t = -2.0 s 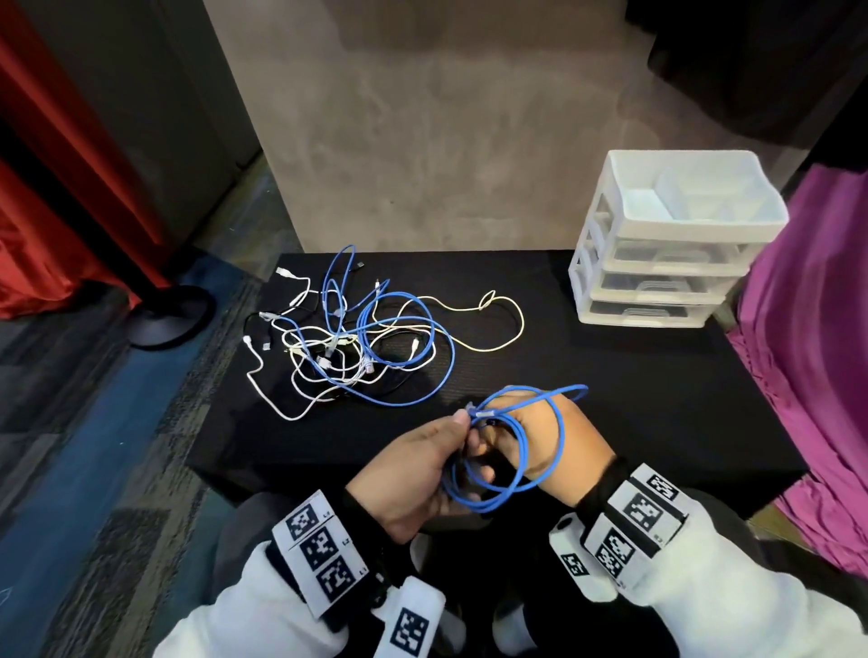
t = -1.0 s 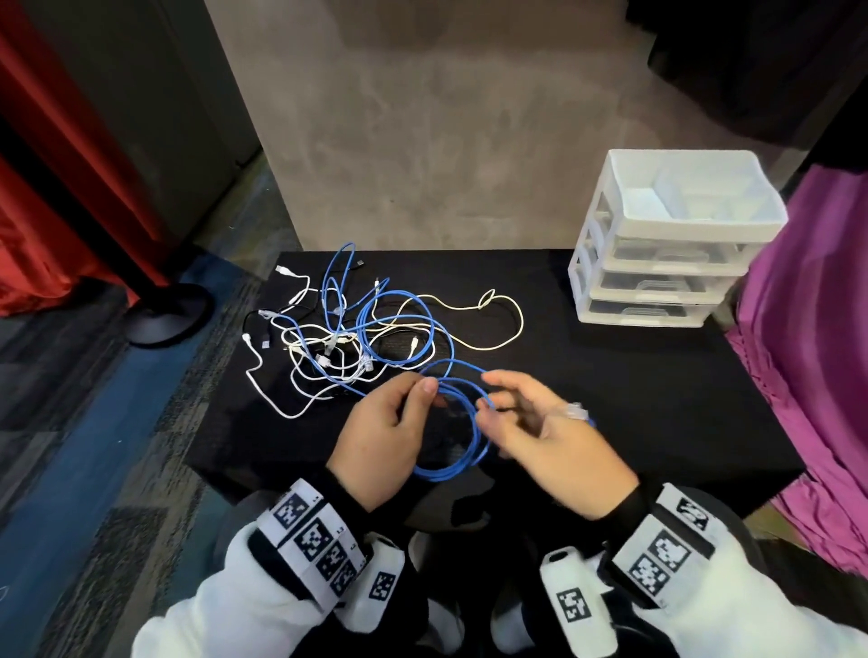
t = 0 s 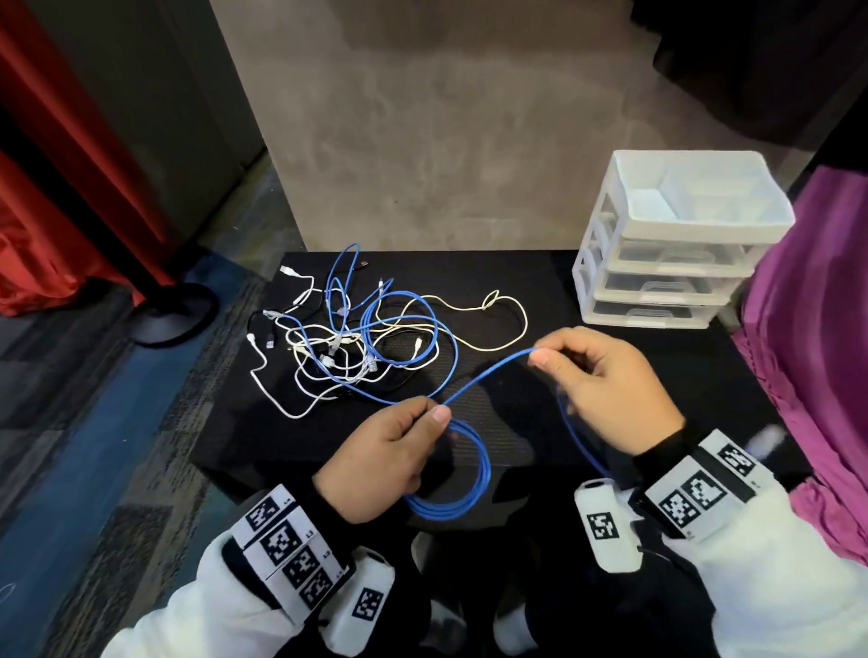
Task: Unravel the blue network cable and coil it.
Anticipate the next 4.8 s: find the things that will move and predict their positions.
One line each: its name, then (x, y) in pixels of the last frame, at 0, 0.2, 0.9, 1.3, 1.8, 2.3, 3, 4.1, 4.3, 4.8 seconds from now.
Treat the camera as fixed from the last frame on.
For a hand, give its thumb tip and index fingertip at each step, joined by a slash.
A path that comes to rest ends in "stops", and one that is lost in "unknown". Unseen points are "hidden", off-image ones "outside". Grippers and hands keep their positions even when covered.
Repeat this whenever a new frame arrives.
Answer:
blue network cable: (458, 461) (450, 443) (419, 401) (418, 403) (470, 405) (398, 380) (420, 383) (471, 444) (481, 454) (498, 478)
left hand: (445, 408)/(433, 441) (424, 391)/(434, 422) (373, 350)/(392, 371) (375, 361)/(387, 385) (430, 368)/(453, 380) (344, 337)/(368, 351) (358, 355)/(383, 370) (455, 378)/(458, 402) (466, 393)/(478, 406) (490, 422)/(494, 423)
right hand: (535, 353)/(534, 362) (518, 382)/(524, 396) (508, 430)/(503, 449) (542, 392)/(529, 403) (473, 398)/(479, 370) (500, 430)/(513, 450) (531, 368)/(520, 382) (472, 429)/(481, 429) (480, 416)/(494, 432) (504, 369)/(508, 385)

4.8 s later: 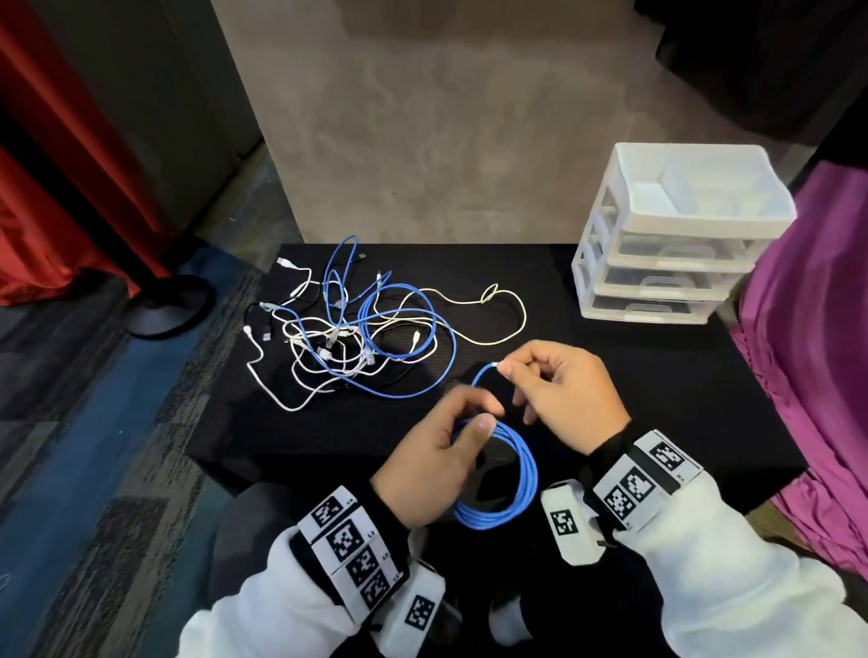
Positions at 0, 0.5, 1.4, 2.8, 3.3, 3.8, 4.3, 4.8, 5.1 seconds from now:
blue network cable: (496, 472) (464, 440) (460, 427) (462, 428) (469, 439) (463, 428) (467, 420) stops
left hand: (489, 417)/(493, 418) (444, 398)/(443, 400) (426, 376)/(438, 379) (445, 378)/(459, 401) (460, 389)/(465, 410) (460, 383)/(461, 398) (502, 450)/(474, 437) (496, 453)/(485, 448) (489, 448)/(481, 450)
right hand: (503, 364)/(507, 379) (480, 414)/(485, 414) (479, 410)/(484, 405) (510, 426)/(487, 411) (513, 406)/(501, 403) (504, 431)/(494, 422) (493, 433)/(492, 424) (497, 441)/(498, 434) (492, 444)/(493, 437)

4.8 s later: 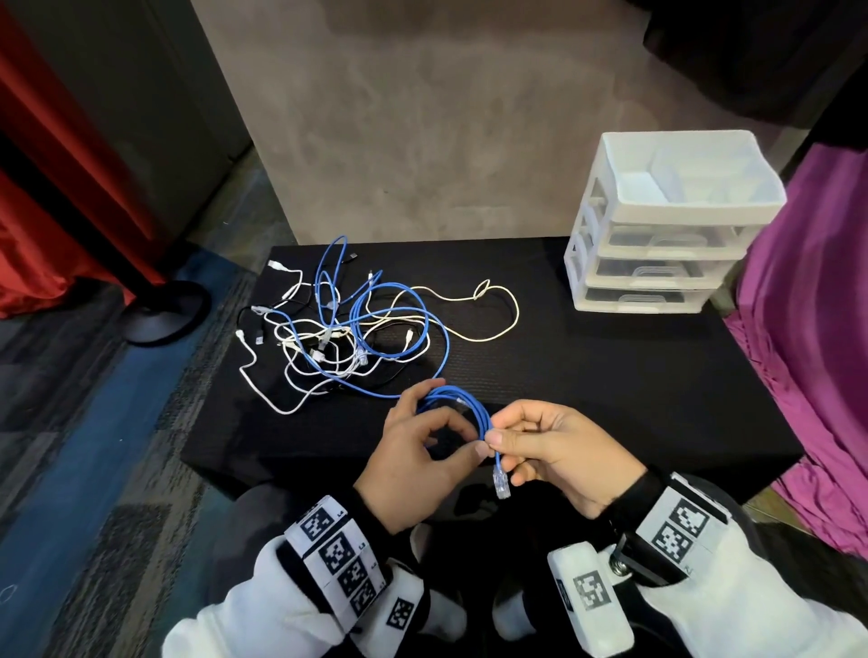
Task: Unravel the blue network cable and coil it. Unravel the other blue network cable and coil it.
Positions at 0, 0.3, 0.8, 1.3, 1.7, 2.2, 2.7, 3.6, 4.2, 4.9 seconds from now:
blue network cable: (461, 421) (461, 422) (473, 420) (482, 432) (471, 434) (465, 434) (478, 425) (513, 385) (510, 390) (503, 406)
blue network cable: (376, 355) (376, 355) (376, 355) (376, 355) (376, 355) (376, 355) (376, 355) (377, 362) (419, 351) (437, 304)
left hand: (487, 450)/(476, 445) (480, 445)/(472, 447) (475, 449)/(463, 448) (471, 455)/(463, 463) (462, 449)/(453, 458) (470, 427)/(462, 425) (463, 410)/(466, 411) (406, 400)/(402, 383) (467, 387)/(469, 387) (335, 321)/(353, 331)
right hand: (487, 438)/(488, 431) (482, 441)/(484, 434) (503, 434)/(489, 418) (494, 412)/(502, 407) (481, 428)/(495, 419) (491, 412)/(504, 436) (506, 397)/(484, 416) (541, 376)/(530, 379) (469, 382)/(473, 380) (565, 333)/(556, 331)

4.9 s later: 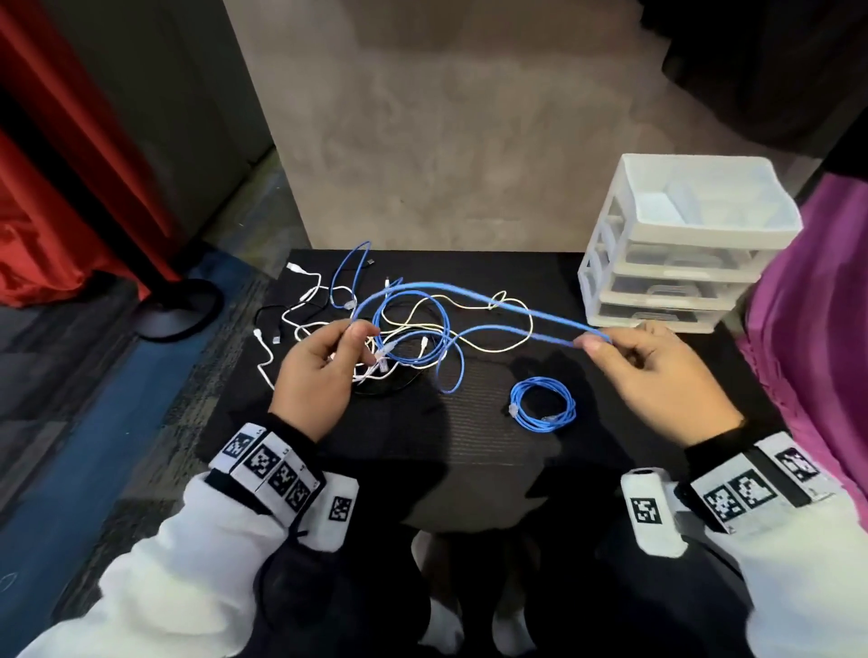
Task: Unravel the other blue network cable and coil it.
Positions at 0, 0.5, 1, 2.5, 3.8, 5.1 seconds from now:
blue network cable: (461, 312) (471, 348) (447, 375) (496, 422) (433, 377) (456, 396)
left hand: (360, 324)/(376, 334) (467, 357)/(484, 393) (402, 291)/(416, 305) (462, 371)/(483, 398) (405, 324)/(420, 337) (430, 346)/(441, 363)
right hand: (584, 346)/(576, 344) (525, 353)/(521, 378) (472, 449)/(477, 462) (499, 378)/(503, 380) (459, 437)/(462, 458) (483, 399)/(489, 418)

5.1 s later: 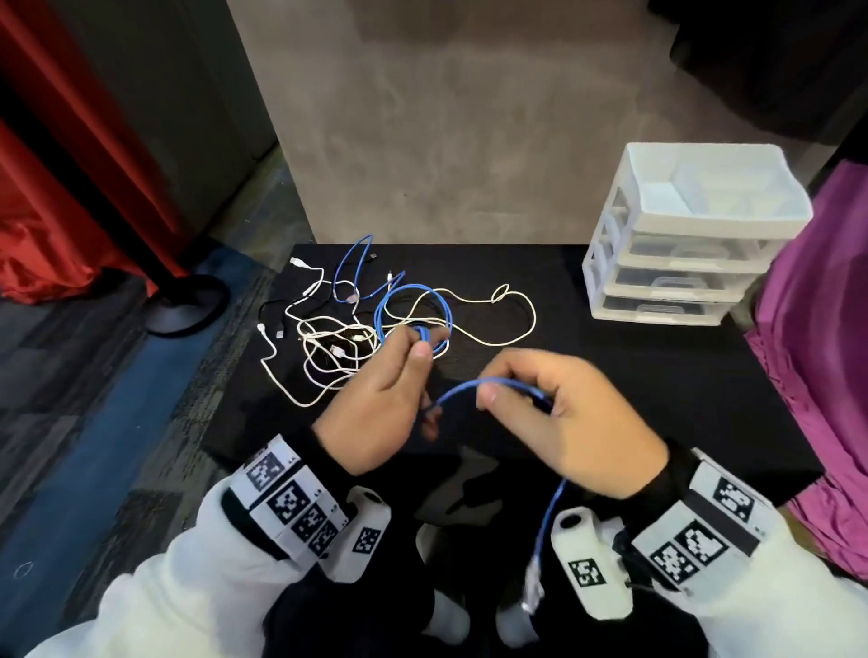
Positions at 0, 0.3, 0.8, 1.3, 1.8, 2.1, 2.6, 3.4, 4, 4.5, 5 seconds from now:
blue network cable: (454, 388) (474, 379) (426, 367) (472, 381) (480, 412) (485, 410) (482, 388) (440, 364) (451, 363) (464, 365) (478, 439)
left hand: (428, 339)/(441, 355) (457, 361)/(475, 394) (390, 320)/(398, 343) (438, 342)/(460, 363) (460, 364)/(475, 390) (464, 360)/(478, 387) (449, 355)/(461, 383) (402, 330)/(429, 341) (406, 324)/(430, 347) (417, 328)/(440, 352) (465, 364)/(489, 406)
right hand: (481, 391)/(487, 410) (482, 350)/(483, 367) (505, 397)/(497, 408) (547, 315)/(536, 312) (523, 343)/(514, 342) (498, 370)/(482, 374) (461, 428)/(458, 412) (516, 377)/(497, 376) (533, 372)/(512, 366) (472, 411)/(469, 397) (502, 348)/(499, 354)

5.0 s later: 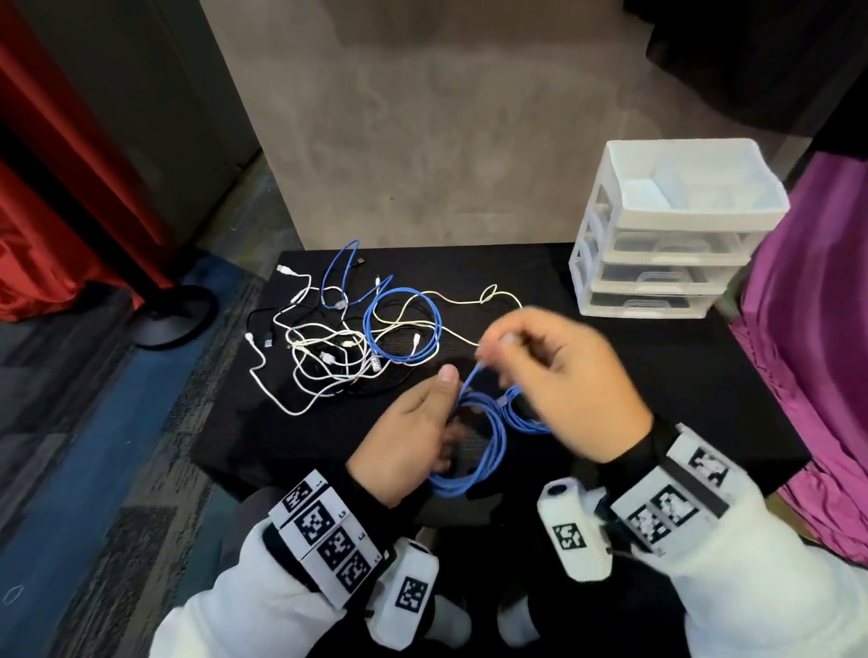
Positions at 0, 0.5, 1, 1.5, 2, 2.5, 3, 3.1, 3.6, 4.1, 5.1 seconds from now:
blue network cable: (468, 440) (464, 416) (470, 426) (465, 425) (470, 424) (479, 424) (486, 416) (492, 415) (542, 383) (545, 376) (545, 376)
blue network cable: (399, 322) (399, 322) (399, 322) (399, 322) (399, 322) (399, 322) (399, 322) (399, 322) (398, 314) (383, 245) (444, 293)
white USB cable: (331, 354) (331, 354) (331, 354) (331, 354) (331, 354) (331, 354) (331, 354) (331, 354) (331, 354) (382, 338) (459, 508)
left hand: (452, 366)/(478, 406) (445, 364)/(454, 395) (468, 381)/(470, 399) (464, 375)/(464, 378) (468, 373)/(466, 384) (467, 394)/(467, 404) (467, 398)/(471, 399) (474, 394)/(477, 400) (407, 368)/(408, 347) (374, 244)/(384, 250) (383, 283)/(401, 281)
right hand: (488, 349)/(485, 354) (492, 384)/(495, 396) (481, 415)/(490, 432) (483, 405)/(487, 409) (476, 424)/(489, 396) (506, 414)/(497, 409) (506, 408)/(501, 408) (510, 405)/(508, 409) (548, 384)/(565, 371) (564, 378)/(571, 357) (474, 498)/(458, 437)

